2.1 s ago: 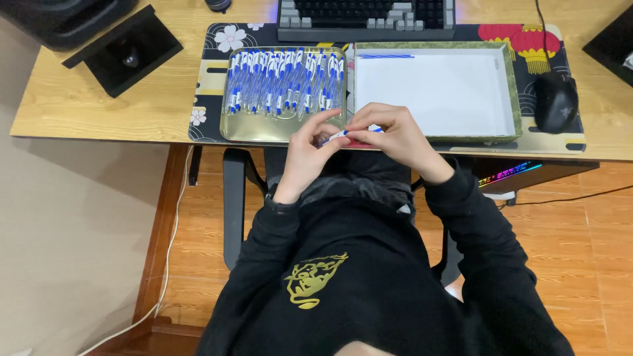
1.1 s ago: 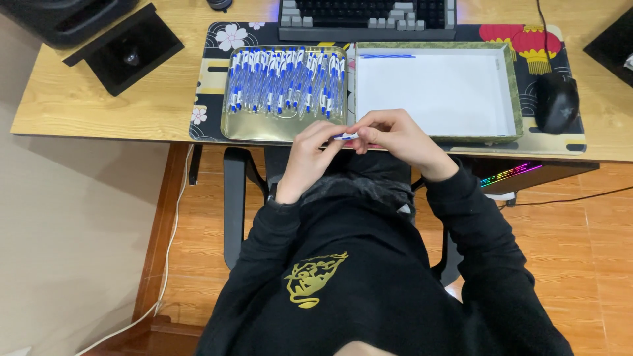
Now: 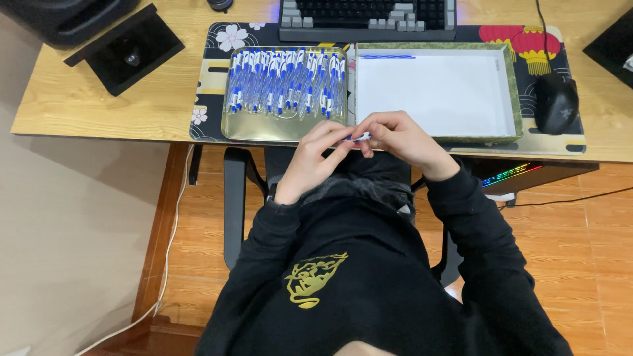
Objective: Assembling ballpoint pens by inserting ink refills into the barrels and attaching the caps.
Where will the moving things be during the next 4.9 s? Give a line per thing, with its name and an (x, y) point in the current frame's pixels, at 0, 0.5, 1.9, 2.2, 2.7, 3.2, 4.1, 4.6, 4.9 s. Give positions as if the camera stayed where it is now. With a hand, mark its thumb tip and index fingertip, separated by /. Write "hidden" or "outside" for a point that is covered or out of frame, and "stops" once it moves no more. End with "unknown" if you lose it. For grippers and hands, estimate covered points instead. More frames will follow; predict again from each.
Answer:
blue and white ballpoint pen: (354, 138) (357, 138) (305, 52) (308, 64) hidden hidden hidden hidden hidden
clear pen barrel with white clip: hidden hidden hidden hidden hidden (480, 133) (402, 103) (338, 95) (337, 100)
black computer mouse: (555, 103) (555, 103) (555, 103) (555, 103) (555, 103) (555, 103) (555, 103) (556, 91) (563, 91)
left hand: (351, 141)/(358, 127) (347, 140)/(358, 129) (300, 60)/(303, 48) (307, 68)/(309, 56) (318, 72)/(322, 65) (323, 74)/(329, 68) (383, 131)/(390, 109) (327, 120)/(327, 107) (325, 122)/(325, 109)
right hand: (370, 124)/(354, 136) (377, 117)/(357, 134) (439, 96)/(424, 107) (451, 94)/(440, 104) (464, 132)/(464, 134) (465, 129)/(465, 132) (488, 83)/(480, 75) (546, 99)/(571, 75) (554, 101)/(577, 85)

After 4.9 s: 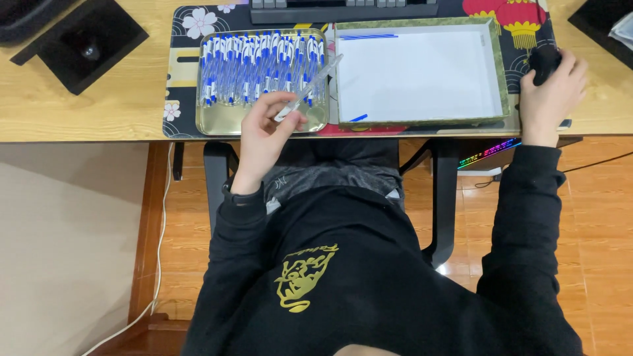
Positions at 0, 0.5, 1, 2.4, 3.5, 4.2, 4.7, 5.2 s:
clear pen barrel with white clip: (309, 88) (295, 122) (302, 122) (312, 117) (325, 119) (338, 134) (330, 129) (322, 126)
black computer mouse: (544, 64) (544, 64) (551, 76) (551, 76) (551, 76) (551, 76) (551, 76) (543, 65)
left hand: (298, 113)/(297, 98) (287, 113)/(289, 111) (306, 109)/(313, 132) (313, 116)/(328, 123) (326, 122)/(337, 107) (352, 134)/(359, 123) (341, 127)/(345, 109) (334, 126)/(338, 110)
right hand: (535, 75)/(558, 56) (535, 71)/(565, 51) (428, 48)/(429, 39) (466, 47)/(478, 39) (430, 55)/(425, 46) (362, 124)/(361, 111) (501, 43)/(498, 35) (534, 73)/(553, 53)

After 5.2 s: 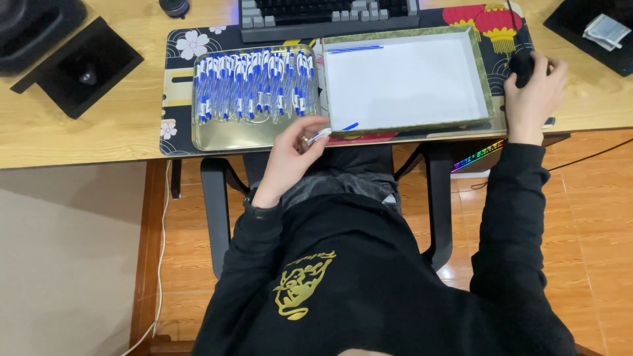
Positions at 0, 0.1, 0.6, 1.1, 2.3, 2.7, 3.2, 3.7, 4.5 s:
clear pen barrel with white clip: (315, 137) (312, 138) (303, 132) (312, 138) (314, 138) (314, 137) (316, 137) (313, 135) (300, 130)
black computer mouse: (523, 68) (524, 70) (526, 72) (526, 84) stops
left hand: (326, 137)/(329, 122) (324, 137)/(325, 119) (312, 131)/(315, 119) (323, 140)/(325, 126) (323, 139)/(329, 126) (322, 139)/(328, 126) (325, 138)/(331, 127) (320, 137)/(328, 126) (307, 132)/(310, 121)
right hand: (516, 76)/(532, 57) (517, 78)/(531, 61) (512, 83)/(549, 51) (362, 125)/(361, 116) (341, 131)/(340, 129) (421, 122)/(421, 117) (443, 120)/(442, 124) (372, 69)/(373, 72) (366, 49)/(371, 51)

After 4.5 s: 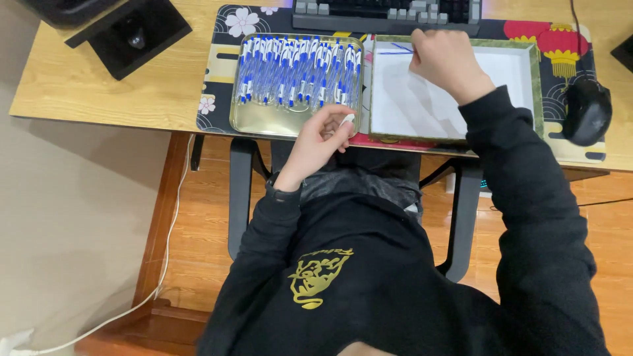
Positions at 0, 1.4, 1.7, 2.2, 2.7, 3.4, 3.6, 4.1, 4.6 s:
clear pen barrel with white clip: (343, 123) (352, 135) (362, 136) (361, 140) (357, 137) (347, 134) stops
blue ink refill: (405, 48) (402, 133) (382, 138) hidden hidden hidden hidden hidden hidden
left hand: (351, 126)/(355, 115) (368, 136)/(372, 127) (374, 139)/(381, 128) (372, 142)/(379, 131) (367, 140)/(377, 127) (364, 132)/(370, 123) stops
right hand: (420, 49)/(424, 52) (403, 127)/(391, 121) (404, 140)/(381, 90) (373, 133)/(373, 118) (380, 124)/(380, 120) (378, 109)/(378, 104) (376, 112)/(378, 107) (378, 125)/(378, 120) (379, 126)/(378, 118)

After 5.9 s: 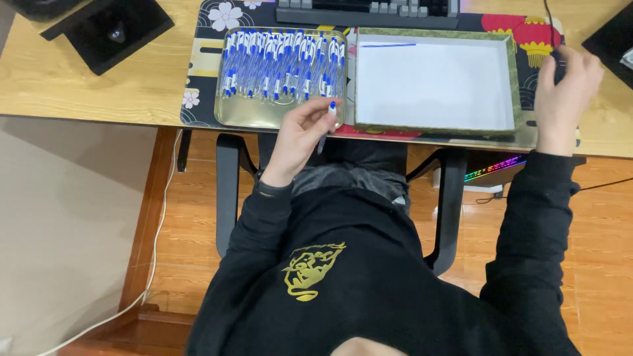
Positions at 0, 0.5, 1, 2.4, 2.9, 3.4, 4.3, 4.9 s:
black computer mouse: (561, 71) (552, 88) (549, 83) hidden hidden (547, 77) stops
blue pen cap: (332, 105) (310, 90) (314, 94) hidden hidden hidden hidden hidden
left hand: (334, 116)/(340, 102) (316, 104)/(314, 93) (326, 108)/(321, 85) (258, 59)/(277, 52) (261, 17)/(260, 13) (467, 198)/(505, 217) (409, 146)/(413, 117) (404, 134)/(401, 127)
right hand: (552, 58)/(559, 48) (546, 91)/(559, 80) (543, 83)/(555, 73) unknown

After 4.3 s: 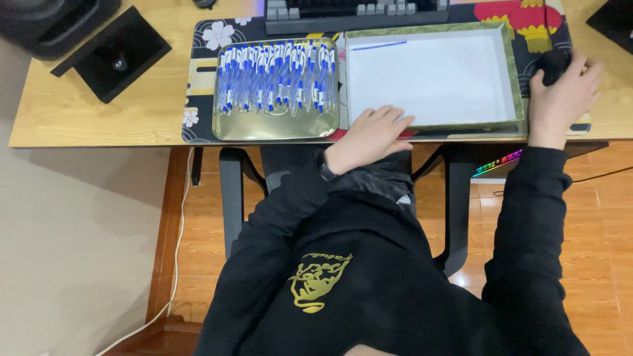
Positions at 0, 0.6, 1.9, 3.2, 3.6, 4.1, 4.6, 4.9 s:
blue ink refill: (379, 45) (379, 45) (379, 45) (376, 46) (382, 59) (399, 57) (372, 137) (363, 147)
blue and white ballpoint pen: hidden hidden hidden hidden hidden (345, 79) (346, 113) (364, 128)
left hand: (411, 148)/(412, 118) (405, 136)/(402, 129) (386, 132)/(360, 124) (328, 80)/(316, 76) (323, 76)/(320, 78) (339, 101)/(335, 101) (349, 132)/(361, 119) (360, 139)/(368, 138)
right hand: (543, 73)/(572, 56) (545, 67)/(575, 54) (463, 136)/(460, 128) (392, 46)/(398, 53) (395, 53)/(403, 59) (401, 78)/(400, 72) (384, 149)/(377, 138) (379, 155)/(368, 156)

